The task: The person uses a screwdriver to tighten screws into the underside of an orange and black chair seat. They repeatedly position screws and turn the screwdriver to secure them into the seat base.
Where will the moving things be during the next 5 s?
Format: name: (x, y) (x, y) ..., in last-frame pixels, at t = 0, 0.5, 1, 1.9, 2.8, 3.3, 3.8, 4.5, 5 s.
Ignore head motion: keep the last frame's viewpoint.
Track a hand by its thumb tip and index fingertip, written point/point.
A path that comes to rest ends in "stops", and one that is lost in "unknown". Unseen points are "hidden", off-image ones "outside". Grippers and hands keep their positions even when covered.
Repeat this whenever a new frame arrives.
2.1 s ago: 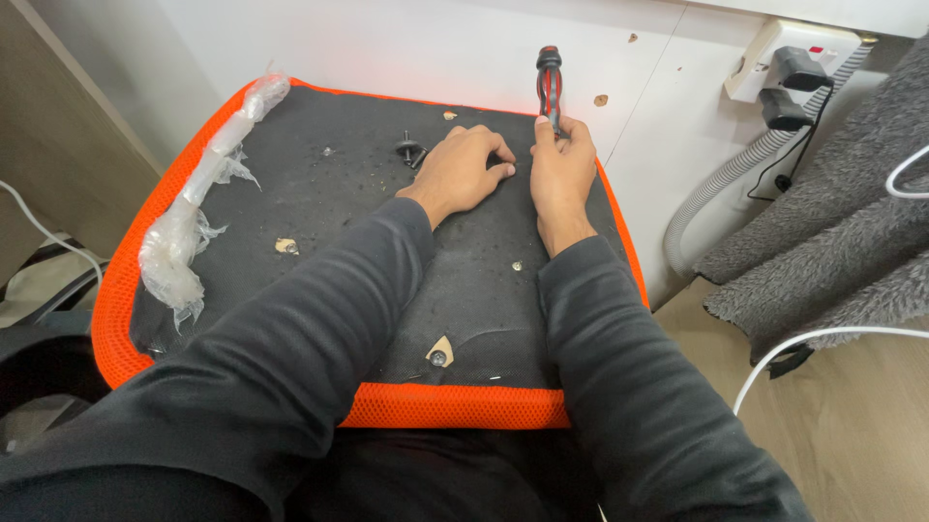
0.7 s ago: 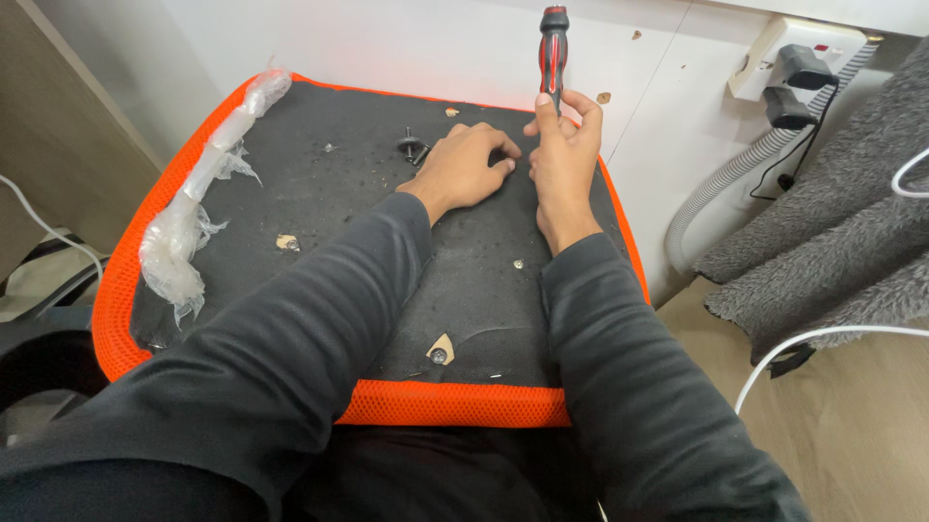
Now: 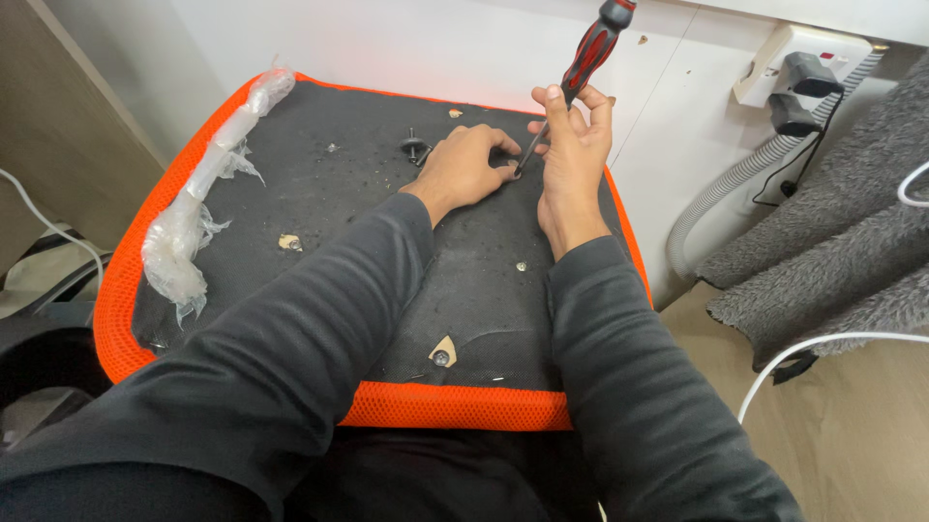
red and black screwdriver: (576, 75) (577, 77) (559, 77) (566, 72) (562, 73) (566, 77) (578, 81) (524, 120) (524, 119)
right hand: (553, 90)/(565, 85) (550, 87)/(571, 83) (529, 91)/(549, 81) (540, 92)/(560, 76) (540, 87)/(548, 76) (540, 87)/(561, 85) (558, 92)/(577, 86) (522, 136)/(533, 144) (523, 136)/(535, 144)

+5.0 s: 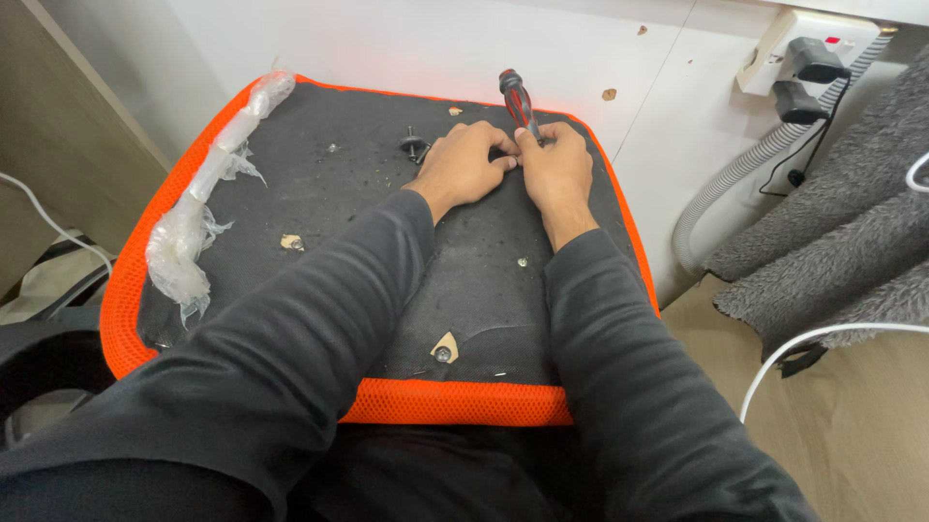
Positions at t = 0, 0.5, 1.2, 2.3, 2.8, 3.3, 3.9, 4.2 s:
red and black screwdriver: (523, 115) (524, 114) (524, 114) (523, 111) (570, 72) (555, 73) (570, 72) (570, 69)
right hand: (521, 132)/(534, 140) (522, 134)/(537, 140) (523, 132)/(536, 140) (522, 131)/(535, 138) (549, 80)/(568, 71) (532, 86)/(549, 81) (549, 81)/(566, 74) (552, 79)/(568, 72)

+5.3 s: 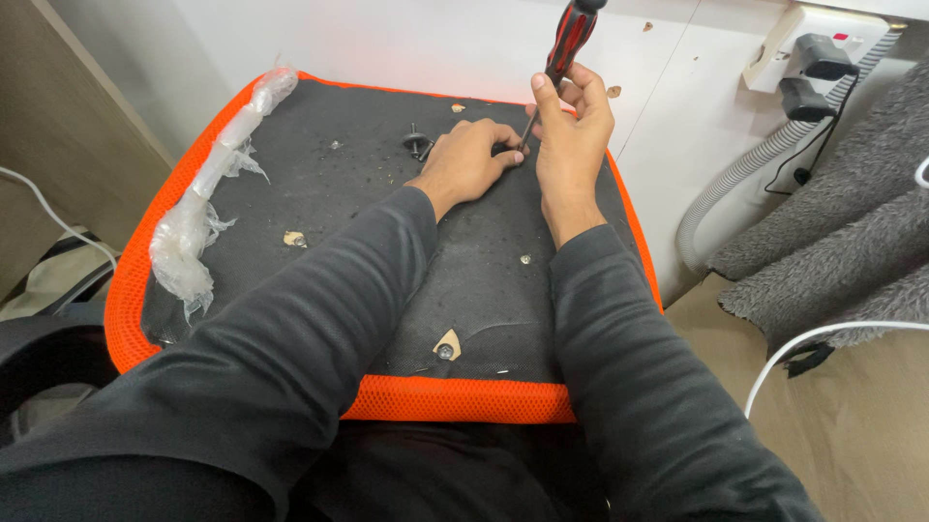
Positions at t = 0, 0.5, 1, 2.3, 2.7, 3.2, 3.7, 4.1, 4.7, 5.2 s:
red and black screwdriver: (560, 62) (563, 62) (561, 66) (591, 72) (534, 108) (538, 115) stops
right hand: (541, 78)/(556, 63) (545, 79)/(574, 57) (543, 80)/(557, 71) (572, 83)/(588, 83) (527, 125)/(537, 131) (531, 132)/(545, 137) (524, 139)/(554, 133) (520, 143)/(551, 134) (523, 142)/(551, 132) (525, 134)/(553, 129)

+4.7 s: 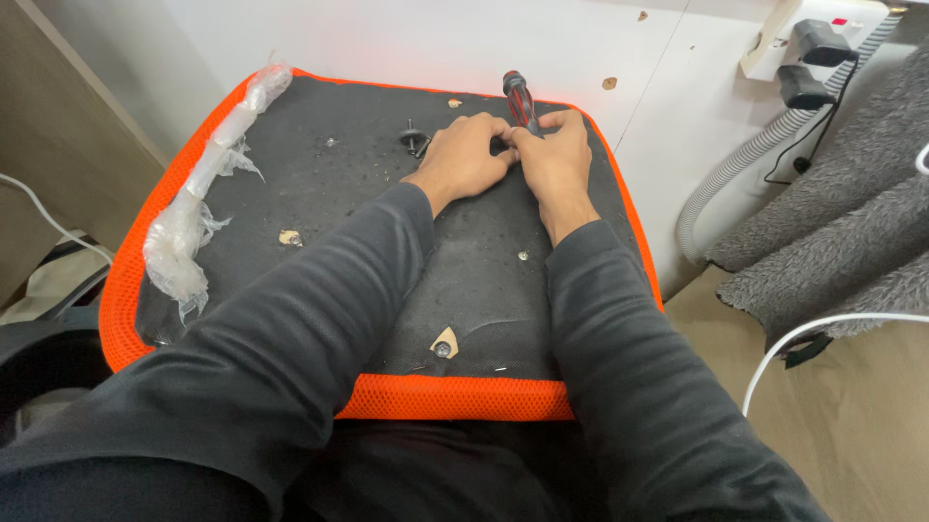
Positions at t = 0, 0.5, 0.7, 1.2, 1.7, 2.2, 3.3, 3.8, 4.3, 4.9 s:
red and black screwdriver: (524, 112) (526, 109) (533, 102) (544, 92) (522, 75) (444, 49) (353, 66) (328, 37) (302, 44) (290, 44)
small dark screw: hidden hidden hidden (455, 152) (466, 157) (464, 173) stops
left hand: (520, 154)/(508, 140) (517, 136)/(504, 136) (515, 125)/(510, 116) (448, 138)/(456, 128) (461, 163)/(474, 128) (359, 96)/(368, 64) (294, 136)/(314, 107) (324, 98)/(328, 82) (324, 95)/(317, 98) (324, 97)/(310, 98)
right hand: (516, 134)/(544, 123) (517, 126)/(546, 121) (516, 119)/(549, 116) (531, 114)/(558, 107) (509, 93)/(531, 84) (423, 69)/(444, 50) (332, 84)/(351, 48) (307, 63)/(332, 18) (341, 97)/(344, 92) (321, 138)/(335, 125)

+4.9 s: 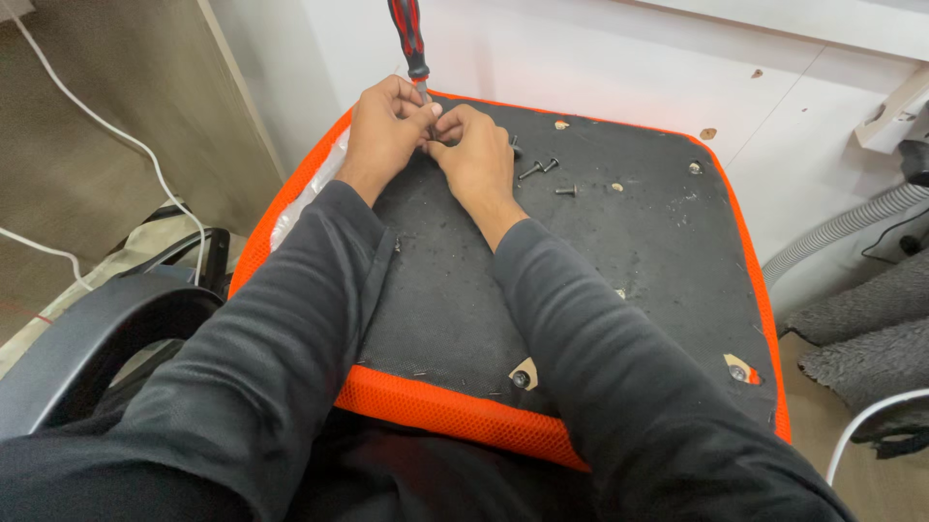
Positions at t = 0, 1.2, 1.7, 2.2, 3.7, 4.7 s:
red and black screwdriver: (415, 57) (404, 48) (399, 50) (411, 53) (424, 55) (462, 60)
left hand: (436, 106)/(422, 106) (406, 63)/(424, 55) (394, 65)/(414, 58) (406, 69)/(423, 67) (442, 107)/(429, 106) (447, 125)/(441, 116)
right hand: (428, 144)/(442, 133) (458, 123)/(458, 118) stops

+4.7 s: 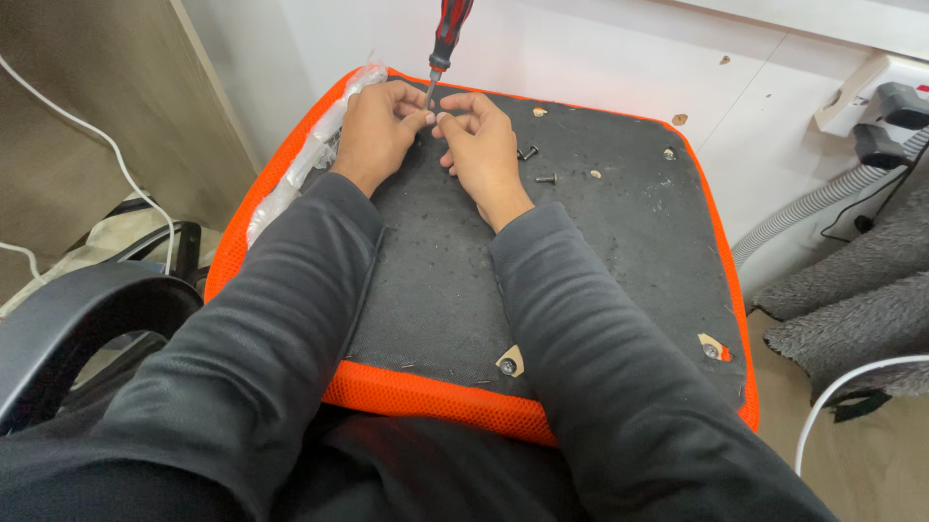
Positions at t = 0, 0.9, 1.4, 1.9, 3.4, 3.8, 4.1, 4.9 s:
red and black screwdriver: (443, 49) (417, 42) (420, 45) (408, 46) (718, 115) (706, 115) (700, 104) (699, 107)
left hand: (429, 115)/(422, 107) (423, 114)/(413, 112) (418, 114)/(421, 105) (422, 115)/(413, 111) (566, 162)/(554, 120) (548, 172)/(548, 160) (532, 157)/(542, 152) (543, 165)/(570, 140)
right hand: (441, 118)/(441, 107) (441, 117)/(440, 110) (438, 118)/(436, 111) (439, 120)/(437, 113) (675, 101)/(680, 105) (674, 95)/(669, 105) (679, 83)/(663, 97) (682, 88)/(647, 104)

